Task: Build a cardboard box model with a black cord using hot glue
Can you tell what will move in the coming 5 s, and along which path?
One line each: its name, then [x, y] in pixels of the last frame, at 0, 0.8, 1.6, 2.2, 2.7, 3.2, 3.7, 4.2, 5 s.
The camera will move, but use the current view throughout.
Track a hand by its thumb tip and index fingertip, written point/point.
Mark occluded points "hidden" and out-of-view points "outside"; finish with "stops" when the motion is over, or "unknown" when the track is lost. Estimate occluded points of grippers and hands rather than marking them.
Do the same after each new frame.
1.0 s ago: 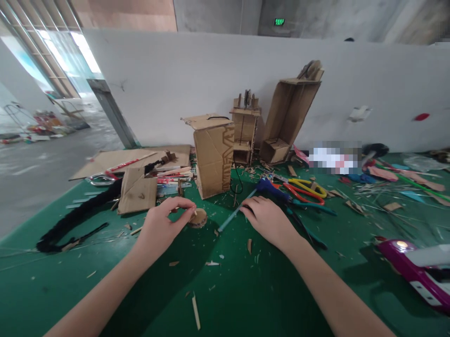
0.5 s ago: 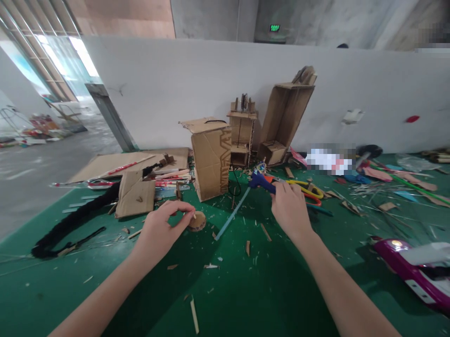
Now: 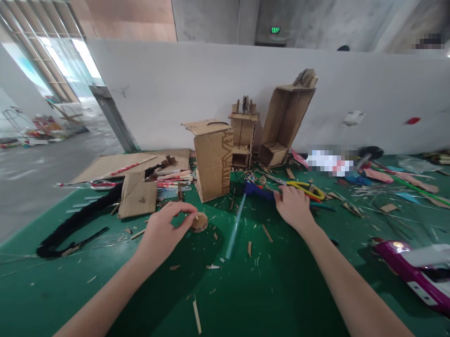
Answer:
round cardboard disc on a wooden stick: [200, 222] [207, 227] [219, 211] [214, 207] [211, 206] [212, 205] stops
slim metal utility knife: hidden hidden [238, 181] [238, 205] [235, 224] [228, 226] [243, 222] [240, 227] [239, 218]
left hand: [194, 213]/[195, 212] [201, 220]/[204, 219] [219, 200]/[221, 202] [215, 195]/[216, 197] [212, 196]/[212, 198] stops
right hand: [277, 192]/[279, 189] [288, 192]/[288, 190] [237, 194]/[232, 189] [245, 208]/[237, 210] [250, 225]/[240, 220] [235, 228]/[242, 232] [252, 225]/[254, 229] [250, 227]/[249, 231] [245, 215]/[252, 221]

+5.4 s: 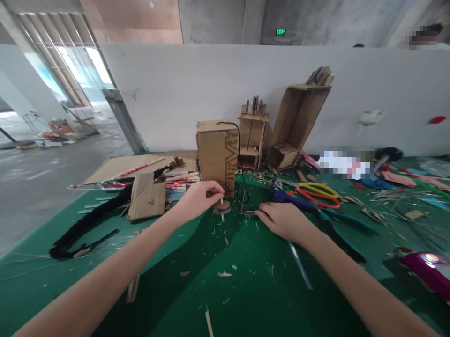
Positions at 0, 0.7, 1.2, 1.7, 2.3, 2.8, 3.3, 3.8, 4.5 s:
slim metal utility knife: [252, 213] [238, 218] [238, 217] [237, 222] [237, 217] [236, 221] [236, 217] [235, 219] [236, 224]
right hand: [258, 212]/[262, 217] [242, 217]/[252, 219] [241, 218]/[252, 221] [241, 223]/[251, 225] [241, 219]/[253, 223] [240, 223]/[252, 226] [241, 219]/[253, 224] [240, 222]/[251, 225] [240, 226]/[249, 228]

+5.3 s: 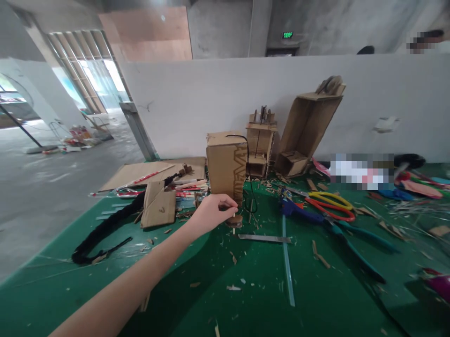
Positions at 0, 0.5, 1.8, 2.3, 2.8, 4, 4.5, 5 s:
slim metal utility knife: [264, 239] [264, 239] [244, 229] [244, 229] [243, 234] [242, 235] [243, 230] [242, 237]

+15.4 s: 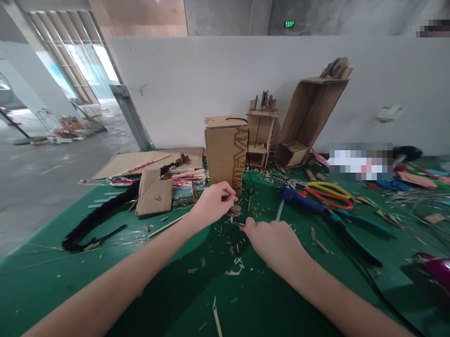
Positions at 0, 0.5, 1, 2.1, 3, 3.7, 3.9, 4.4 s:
slim metal utility knife: [239, 225] [238, 220] [237, 225] [238, 224] [240, 221] [241, 214] stops
right hand: [245, 227]/[254, 232] [247, 223]/[251, 227] [249, 227]/[249, 231] [249, 220]/[244, 217] [252, 217]/[246, 226] [257, 219]/[244, 216] [257, 219]/[243, 215] [257, 219]/[242, 213]

